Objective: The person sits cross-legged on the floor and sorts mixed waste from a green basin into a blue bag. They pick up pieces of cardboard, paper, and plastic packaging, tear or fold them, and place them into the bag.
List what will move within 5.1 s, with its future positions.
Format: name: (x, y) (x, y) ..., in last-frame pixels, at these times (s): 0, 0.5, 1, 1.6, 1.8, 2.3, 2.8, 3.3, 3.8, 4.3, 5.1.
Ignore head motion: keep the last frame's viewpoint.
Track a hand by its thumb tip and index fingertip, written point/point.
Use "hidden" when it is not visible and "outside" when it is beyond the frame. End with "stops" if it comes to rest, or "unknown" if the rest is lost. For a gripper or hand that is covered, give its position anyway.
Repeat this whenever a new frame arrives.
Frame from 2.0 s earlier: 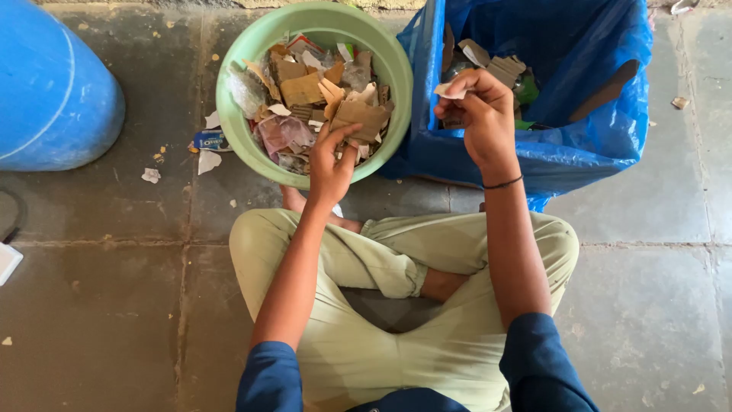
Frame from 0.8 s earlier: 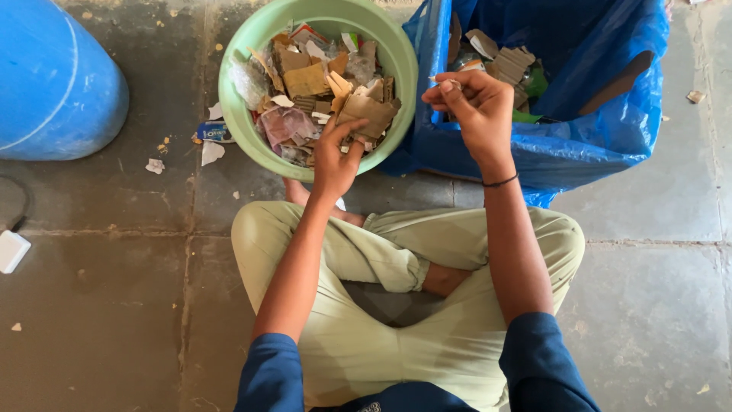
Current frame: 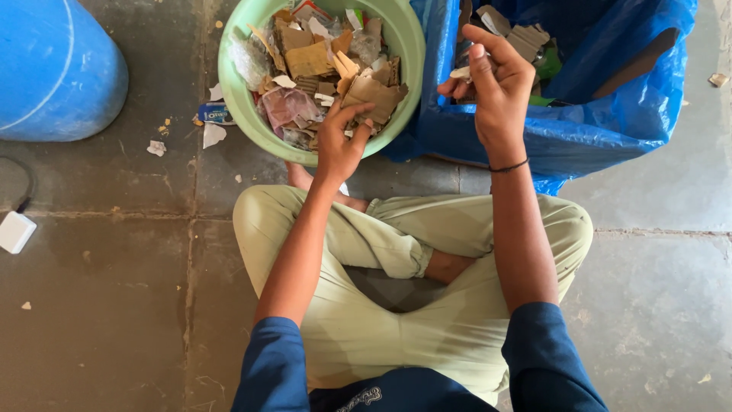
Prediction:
stack of brown cardboard pieces: (374, 98) (373, 99) (373, 99) (372, 100) (371, 100) (373, 104) (374, 104) (375, 103) (365, 98) (375, 105) (380, 114)
small white paper scrap: (461, 72) (468, 59) (482, 43) (523, 44) (535, 45) (517, 54) (542, 25) hidden hidden hidden hidden
left hand: (367, 123)/(370, 106) (367, 122)/(370, 106) (368, 121)/(370, 107) (368, 121)/(369, 107) (368, 123)/(370, 108) (368, 124)/(371, 112) (369, 124)/(372, 111) (367, 123)/(370, 111) (360, 114)/(359, 107) (370, 126)/(372, 118) (377, 135)/(380, 126)
right hand: (474, 46)/(464, 28) (486, 45)/(495, 65) (485, 45)/(493, 47) (528, 50)/(529, 76) (527, 56)/(526, 71) (513, 71)/(517, 79) (486, 88)/(496, 60) (482, 92)/(481, 65) (476, 86)/(479, 65) (425, 95)/(422, 72) (402, 113)/(400, 99)

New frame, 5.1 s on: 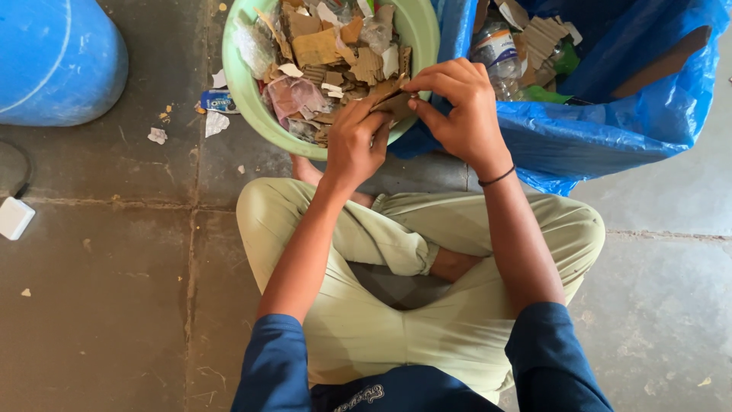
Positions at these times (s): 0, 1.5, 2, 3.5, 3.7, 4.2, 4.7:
folded orange-brown cardboard piece: hidden (465, 68) (516, 51) (551, 36) (555, 34) (557, 21) (551, 40)
right hand: (413, 103)/(412, 88) (467, 64)/(485, 35) (523, 53)/(552, 29) (552, 37)/(579, 6) (544, 49)/outside (552, 36)/(562, 21) (554, 38)/(567, 16)

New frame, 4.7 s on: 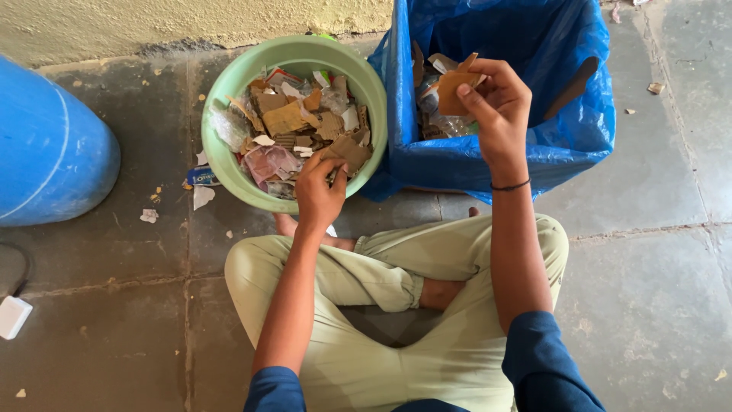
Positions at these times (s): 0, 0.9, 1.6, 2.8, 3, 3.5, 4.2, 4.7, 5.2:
stack of brown cardboard pieces: (347, 153) (347, 158) (340, 162) (352, 154) (353, 154) (353, 153) (354, 153) (347, 148) (332, 139)
folded orange-brown cardboard piece: (459, 89) (514, 68) (512, 77) (522, 68) (505, 69) (482, 70) (475, 78) (470, 84) (470, 84)
left hand: (345, 168)/(343, 161) (345, 171)/(344, 165) (340, 178)/(336, 173) (349, 167)/(348, 162) (350, 168)/(348, 161) (351, 166)/(349, 161) (352, 167)/(350, 162) (345, 161)/(343, 155) (326, 153)/(328, 150)
right hand: (460, 87)/(465, 70) (522, 73)/(530, 59) (520, 87)/(523, 72) (532, 70)/(545, 50) (515, 73)/(534, 67) (489, 91)/(487, 79) (491, 82)/(495, 58) (513, 69)/(512, 61) (426, 112)/(417, 101)

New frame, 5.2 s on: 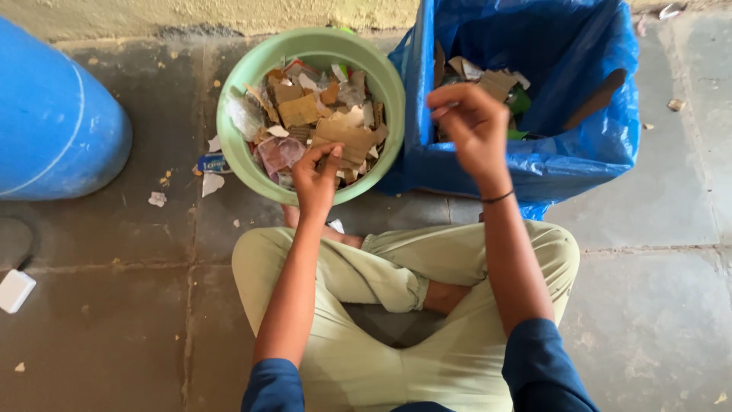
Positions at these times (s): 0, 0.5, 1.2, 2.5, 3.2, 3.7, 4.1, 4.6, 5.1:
stack of brown cardboard pieces: (345, 135) (340, 131) (339, 134) (319, 126) stops
long corrugated cardboard strip: hidden (379, 123) (374, 136) (366, 133) (505, 183) (547, 194) (503, 98) stops
left hand: (338, 149)/(340, 146) (331, 146)/(335, 140) (328, 148)/(332, 141) (308, 142)/(308, 136) (308, 144)/(311, 138) (310, 144)/(312, 138) stops
right hand: (444, 114)/(436, 102) (396, 152)/(387, 137) (388, 160)/(389, 147) (407, 136)/(402, 131) (578, 133)/(535, 157) (578, 144)/(569, 162) (533, 83)/(526, 90) (506, 90)/(504, 89) (386, 177)/(379, 148)

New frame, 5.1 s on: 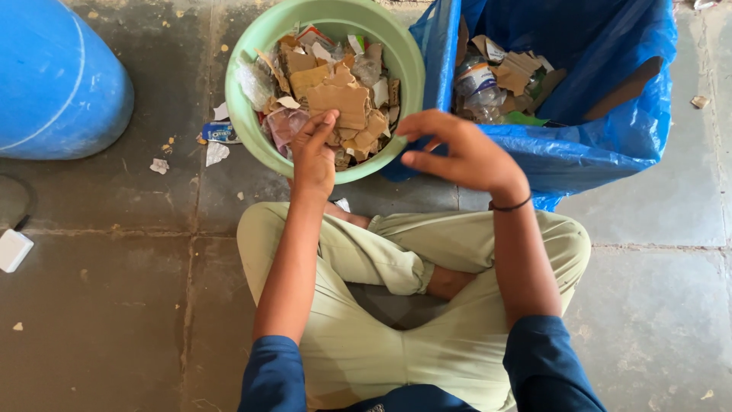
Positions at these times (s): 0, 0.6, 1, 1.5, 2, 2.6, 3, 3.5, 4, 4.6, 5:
stack of brown cardboard pieces: (339, 104) (344, 108) (339, 106) (342, 107) (347, 111) (349, 114) (351, 114) (351, 114) (352, 115) (354, 116) (344, 109)
rounded tan cardboard scrap: (371, 129) (378, 131) (385, 129) (430, 100) (491, 78) (500, 68) (487, 74) (484, 74) (486, 73) hidden hidden
right hand: (406, 160)/(400, 129) (387, 162)/(378, 144) (403, 160)/(396, 145) (450, 144)/(447, 119) (496, 81)/(503, 64) (501, 89)/(508, 86) (490, 91)/(493, 84) (489, 91)/(491, 83) (486, 89)/(491, 80) (466, 77)/(485, 81) (444, 91)/(453, 85)

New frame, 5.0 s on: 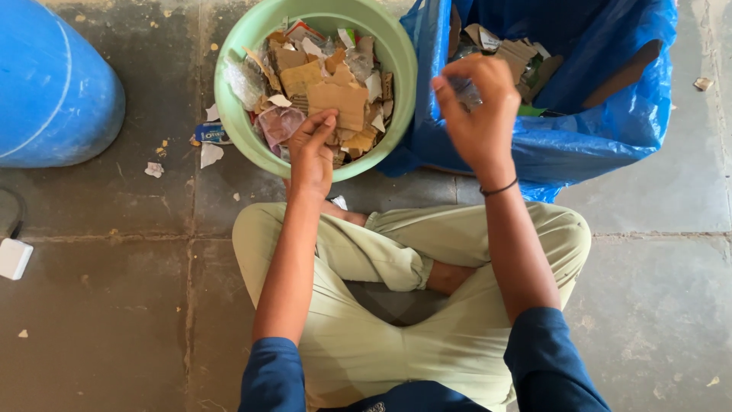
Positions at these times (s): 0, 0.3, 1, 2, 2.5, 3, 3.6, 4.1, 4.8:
stack of brown cardboard pieces: (337, 104) (333, 101) (323, 99) (331, 104) (335, 107) (338, 107) (358, 124) (357, 120) (364, 112)
small torn cardboard scrap: (359, 140) (360, 136) (380, 111) (443, 66) (478, 41) stops
left hand: (329, 123)/(331, 113) (329, 128)/(326, 112) (322, 124)/(317, 109) (330, 128)/(328, 115) (333, 130)/(329, 117) (340, 129)/(337, 119) (352, 137)/(356, 130) (351, 136)/(350, 103) (351, 132)/(356, 122)
right hand: (437, 82)/(446, 75) (371, 159)/(373, 143) (388, 152)/(388, 113) (522, 75)/(557, 80) (503, 82)/(527, 79) (387, 137)/(396, 99) (375, 186)/(371, 152) (373, 216)/(354, 145) (370, 215)/(355, 146)

